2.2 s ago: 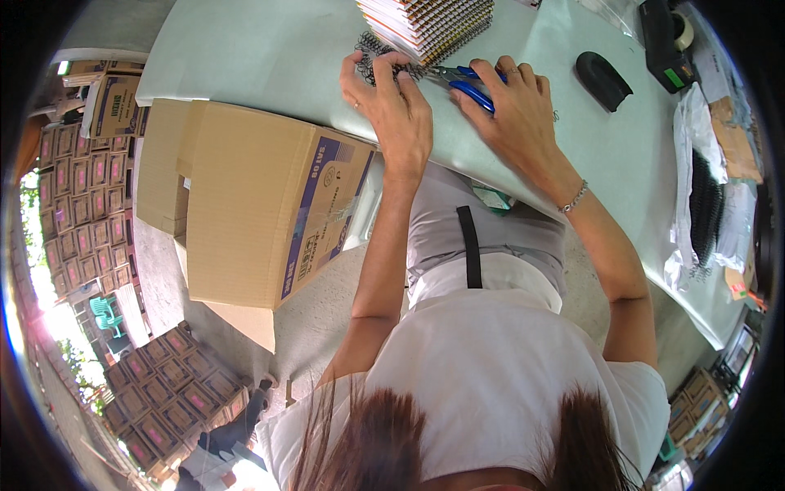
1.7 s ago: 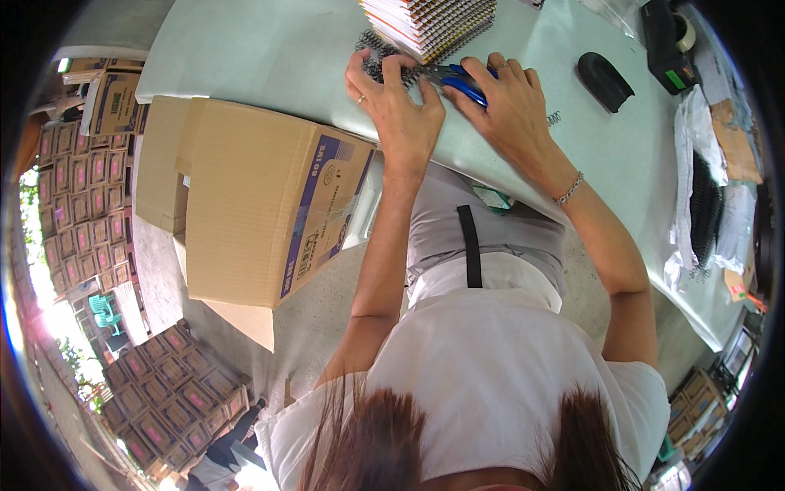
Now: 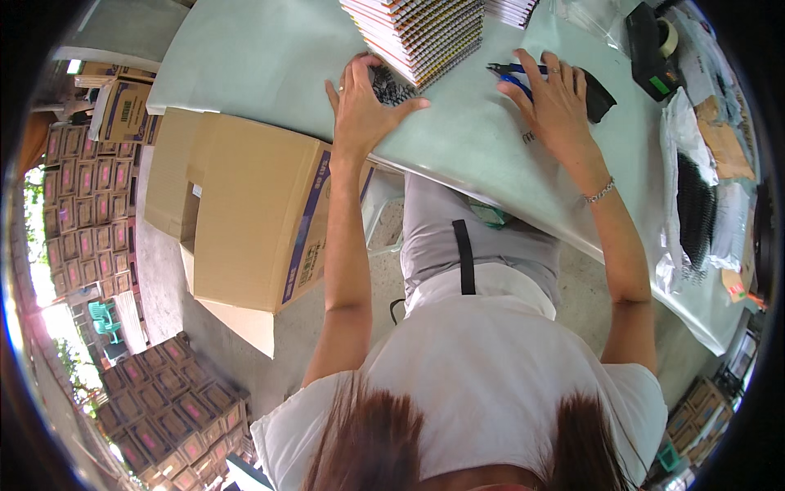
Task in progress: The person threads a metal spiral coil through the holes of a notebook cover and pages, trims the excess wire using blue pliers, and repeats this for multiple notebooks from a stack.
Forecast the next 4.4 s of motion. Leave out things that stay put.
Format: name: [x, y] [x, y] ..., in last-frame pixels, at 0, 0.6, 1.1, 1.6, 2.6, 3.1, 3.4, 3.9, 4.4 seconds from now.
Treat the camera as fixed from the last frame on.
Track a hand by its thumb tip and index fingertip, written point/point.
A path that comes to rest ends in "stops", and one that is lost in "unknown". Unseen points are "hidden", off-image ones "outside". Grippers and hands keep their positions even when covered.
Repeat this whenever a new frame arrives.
bunch of black spiral coil offcuts: [390, 83] [452, 125] [507, 130] [487, 117] [657, 55] hidden hidden hidden hidden
left hand: [424, 104]/[375, 63] [481, 131]/[453, 108] [491, 101]/[473, 73] [457, 99]/[441, 73] [465, 121]/[436, 87] [483, 122]/[453, 89] [486, 130]/[472, 99] [490, 133]/[485, 108] [488, 135]/[490, 127]
right hand: [499, 88]/[520, 58] [491, 189]/[515, 117] [486, 194]/[502, 91] [466, 150]/[465, 104] [673, 35]/[654, 25] unknown

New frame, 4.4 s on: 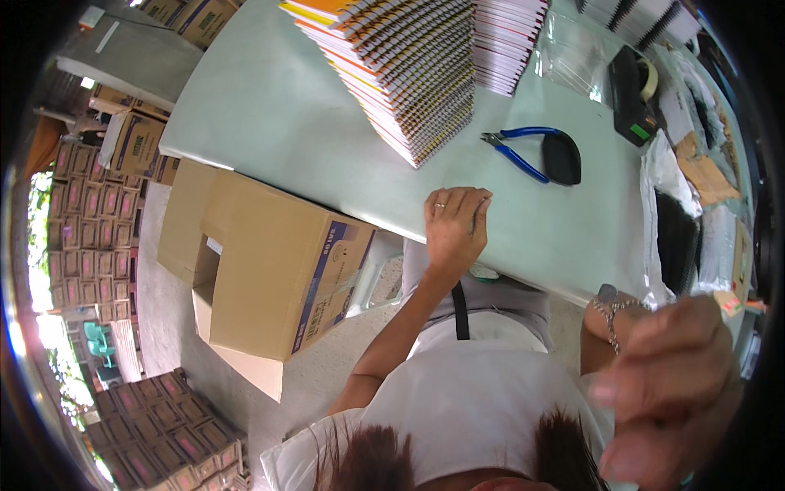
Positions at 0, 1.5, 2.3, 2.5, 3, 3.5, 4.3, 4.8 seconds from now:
blue-handled cutting pliers: [515, 146] [525, 147] [455, 67] [429, 68] [423, 69] [415, 69] [436, 76] [429, 81]
left hand: [486, 203]/[488, 196] [424, 171]/[416, 159] outside outside outside outside outside outside

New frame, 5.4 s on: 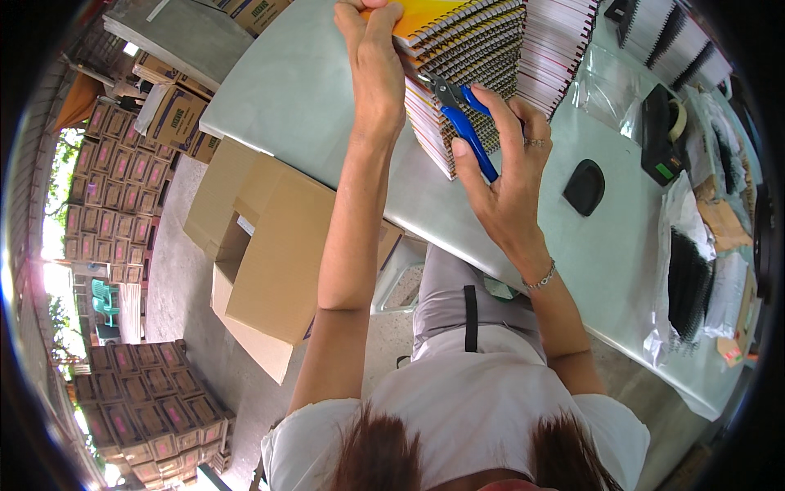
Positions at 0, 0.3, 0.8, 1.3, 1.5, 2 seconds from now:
blue-handled cutting pliers: [460, 112] [461, 110] [465, 117] [469, 115] [461, 114] [523, 133]
left hand: [384, 7]/[384, 8] [384, 6]/[384, 7] [385, 6]/[384, 8] [389, 6]/[386, 8] [388, 6]/[385, 8] outside
right hand: [453, 148]/[477, 92] [458, 135]/[465, 97] [454, 151]/[479, 101] [452, 146]/[477, 97] [450, 144]/[473, 97] [516, 147]/[531, 121]

